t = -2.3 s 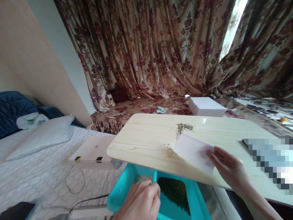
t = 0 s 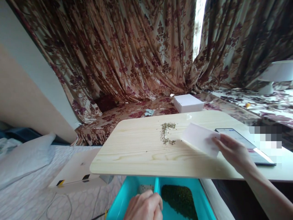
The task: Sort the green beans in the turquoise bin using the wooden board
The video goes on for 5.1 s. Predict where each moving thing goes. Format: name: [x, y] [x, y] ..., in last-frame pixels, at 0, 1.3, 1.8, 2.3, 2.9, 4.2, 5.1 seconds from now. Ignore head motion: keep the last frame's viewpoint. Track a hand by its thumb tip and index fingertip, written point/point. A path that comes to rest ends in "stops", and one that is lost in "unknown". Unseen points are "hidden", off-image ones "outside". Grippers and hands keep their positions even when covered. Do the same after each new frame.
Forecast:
white plastic scraper card: [201, 139] [188, 144] [196, 149] [190, 145] [196, 148] [197, 153] [189, 152]
left hand: [151, 205]/[159, 211] [158, 208]/[165, 213] [158, 206]/[165, 212] [158, 206]/[165, 212] [158, 206]/[165, 213] [156, 203]/[163, 212] [153, 203]/[161, 212]
right hand: [209, 137]/[210, 140] [194, 139]/[196, 141] [203, 144]/[203, 144] [197, 140]/[198, 142] [205, 144]/[206, 144] [206, 150]/[207, 150] [197, 147]/[200, 149]

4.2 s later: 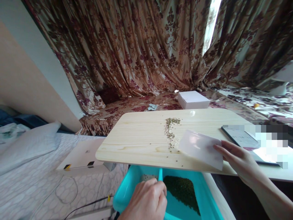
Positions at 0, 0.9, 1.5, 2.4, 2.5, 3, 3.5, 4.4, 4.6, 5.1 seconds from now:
white plastic scraper card: [201, 149] [193, 147] [192, 147] [188, 160] [188, 157] [190, 153] [198, 143] [190, 141] [190, 144] [190, 146]
turquoise divided bin: [162, 195] [160, 195] [158, 196] [155, 196] [155, 196] [153, 194] [153, 191] [155, 192] stops
left hand: [158, 191]/[165, 200] [156, 190]/[163, 199] [155, 190]/[161, 198] [152, 189]/[158, 199] [152, 189]/[158, 199] [149, 188]/[156, 196] [150, 189]/[157, 196] stops
right hand: [212, 147]/[213, 147] [202, 143]/[206, 145] [201, 145]/[203, 145] [196, 152]/[198, 152] [195, 151]/[197, 151] [199, 151]/[201, 151] [209, 143]/[209, 141] [200, 139]/[200, 140] [200, 141]/[200, 142] [199, 143]/[201, 143]

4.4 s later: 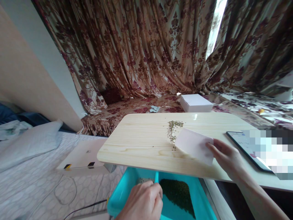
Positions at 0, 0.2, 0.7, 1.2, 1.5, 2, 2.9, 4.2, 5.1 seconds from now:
white plastic scraper card: [195, 145] [195, 149] [194, 150] [198, 153] [197, 152] [196, 154] [190, 153] hidden [197, 138]
turquoise divided bin: [157, 197] [158, 197] [158, 198] [158, 198] [158, 198] [157, 200] [155, 201] [135, 196] [163, 200]
left hand: [154, 193]/[161, 202] [154, 193]/[161, 201] [154, 194]/[161, 203] [155, 195]/[162, 203] [154, 195]/[161, 204] [154, 195]/[161, 204] [151, 194]/[158, 203] [132, 191]/[138, 200] [160, 197]/[167, 205]
right hand: [205, 143]/[205, 144] [205, 145]/[205, 146] [205, 147]/[206, 148] [210, 151]/[210, 149] [207, 150]/[208, 150] [207, 150]/[208, 152] [198, 151]/[200, 152] unknown

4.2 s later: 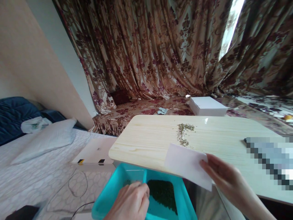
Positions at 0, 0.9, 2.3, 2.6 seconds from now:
white plastic scraper card: hidden [210, 143] [222, 154] [224, 159]
turquoise divided bin: [145, 196] [174, 205] [176, 202] [177, 203]
left hand: [142, 191]/[148, 201] [171, 201]/[178, 210] [173, 201]/[179, 209] [174, 200]/[180, 208]

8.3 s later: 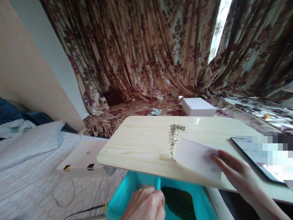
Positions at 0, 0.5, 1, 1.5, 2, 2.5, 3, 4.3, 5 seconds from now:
white plastic scraper card: [198, 159] [194, 158] [197, 156] [201, 154] [199, 152] [199, 152] [198, 155] [191, 151] [197, 150]
turquoise divided bin: [159, 203] [158, 202] [155, 200] [156, 203] [156, 205] [157, 205] [157, 205] [157, 204] [149, 199]
left hand: [156, 203]/[161, 210] [155, 202]/[160, 208] [151, 203]/[157, 209] [153, 202]/[159, 208] [153, 201]/[159, 210] [154, 202]/[161, 209] [154, 202]/[160, 210] [154, 202]/[160, 209] [145, 199]/[151, 205]

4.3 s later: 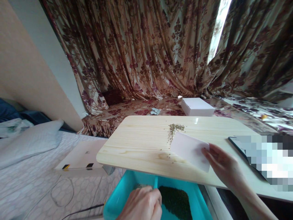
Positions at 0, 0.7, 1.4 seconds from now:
white plastic scraper card: [190, 150] [196, 149] [201, 148]
turquoise divided bin: [156, 202] [148, 197] [158, 199]
left hand: [153, 200]/[159, 207] [144, 197]/[151, 204] [153, 200]/[160, 207]

